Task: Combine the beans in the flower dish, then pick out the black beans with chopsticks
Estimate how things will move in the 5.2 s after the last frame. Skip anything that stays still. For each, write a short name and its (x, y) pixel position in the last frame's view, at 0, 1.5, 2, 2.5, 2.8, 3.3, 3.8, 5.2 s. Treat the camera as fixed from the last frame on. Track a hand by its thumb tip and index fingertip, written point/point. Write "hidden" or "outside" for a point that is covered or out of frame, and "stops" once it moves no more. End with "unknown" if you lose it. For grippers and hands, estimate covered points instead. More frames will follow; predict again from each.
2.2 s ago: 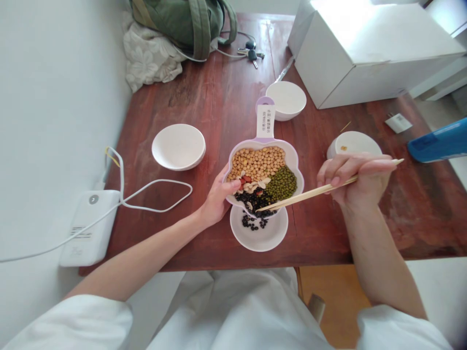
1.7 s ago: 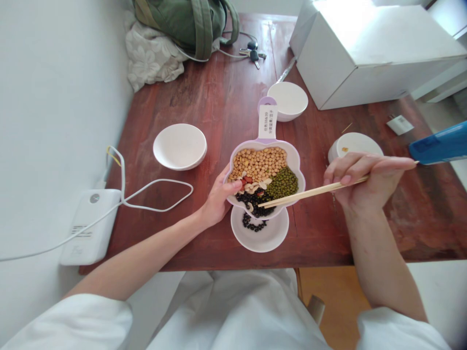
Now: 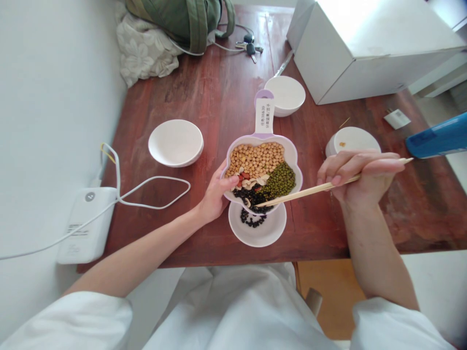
right hand: (409, 161)/(336, 187) (381, 172)/(328, 188) (391, 166)/(329, 187) (394, 161)/(332, 186) (400, 156)/(334, 186) (395, 159)/(333, 185) stops

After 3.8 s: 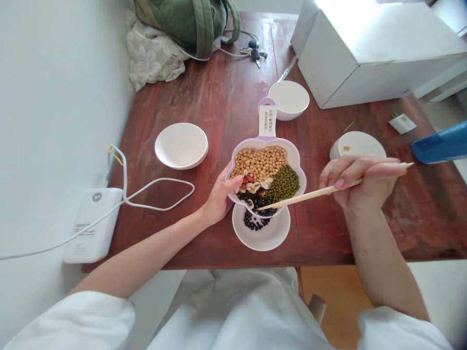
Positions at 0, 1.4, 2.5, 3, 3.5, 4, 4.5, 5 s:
pair of wooden chopsticks: (335, 189) (334, 188) (338, 184) (331, 189) (341, 188) (340, 198) (339, 208) (348, 216)
right hand: (399, 167)/(339, 190) (402, 169)/(338, 191) (416, 164)/(345, 186) (379, 185)/(332, 188) (410, 167)/(341, 196) (413, 190)/(333, 209) (400, 214)/(328, 218) unknown

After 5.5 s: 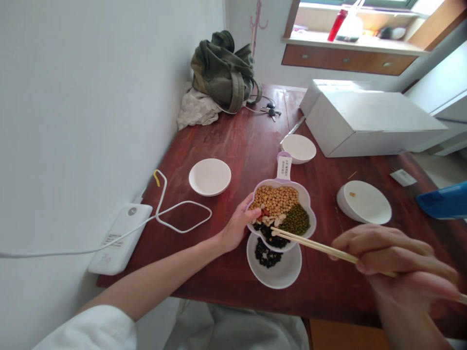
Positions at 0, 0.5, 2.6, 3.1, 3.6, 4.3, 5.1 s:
pair of wooden chopsticks: (365, 263) (252, 162) (329, 158) (408, 164) (346, 225) (350, 236) (356, 240)
small white bowl: (210, 177) (210, 177) (323, 186) stops
pale peanut half: (274, 232) hidden hidden hidden (317, 196) stops
right hand: (449, 294)/(362, 278) (231, 153)/(246, 174) (311, 148)/(339, 163) outside/(419, 164) (374, 224)/(340, 231) (369, 251)/(336, 237) (373, 248)/(339, 244)

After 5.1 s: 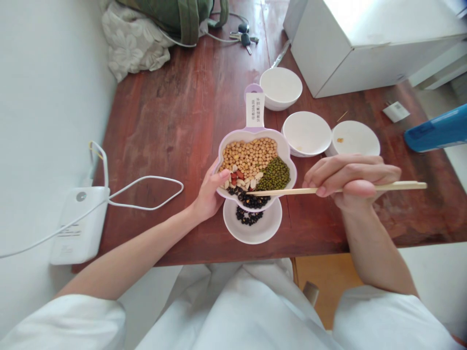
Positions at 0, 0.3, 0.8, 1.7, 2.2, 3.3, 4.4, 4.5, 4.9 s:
right hand: (356, 197)/(316, 197) (354, 194)/(315, 198) (353, 192)/(314, 196) (363, 192)/(315, 195) (374, 189)/(317, 196) (394, 171)/(330, 192) (376, 191)/(316, 198) (377, 189)/(318, 198) (381, 188)/(319, 193)

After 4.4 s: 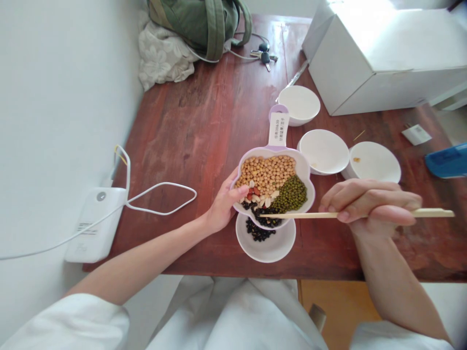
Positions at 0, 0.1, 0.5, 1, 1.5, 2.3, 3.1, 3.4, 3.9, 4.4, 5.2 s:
pair of wooden chopsticks: (355, 215) (355, 214) (357, 212) (357, 218) (352, 213) (358, 209) (346, 208) (338, 212) (335, 213) (333, 218) (342, 215)
right hand: (413, 227)/(339, 224) (413, 225)/(342, 224) (420, 226)/(344, 219) (414, 236)/(340, 225) (417, 214)/(347, 219) (439, 205)/(360, 216) (397, 218)/(341, 213) (368, 234)/(332, 215) (365, 232)/(326, 216) (348, 245)/(322, 220) (386, 227)/(336, 218)

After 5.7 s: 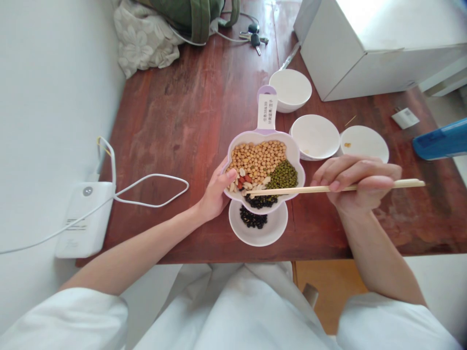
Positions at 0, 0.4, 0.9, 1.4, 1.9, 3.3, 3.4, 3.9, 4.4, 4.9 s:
right hand: (383, 185)/(329, 192) (367, 191)/(325, 196) (387, 174)/(341, 194) (381, 193)/(329, 196) (374, 192)/(327, 198) (377, 209)/(323, 201) (376, 209)/(322, 200) (353, 197)/(314, 196) (348, 190)/(313, 192) (347, 188)/(312, 194)

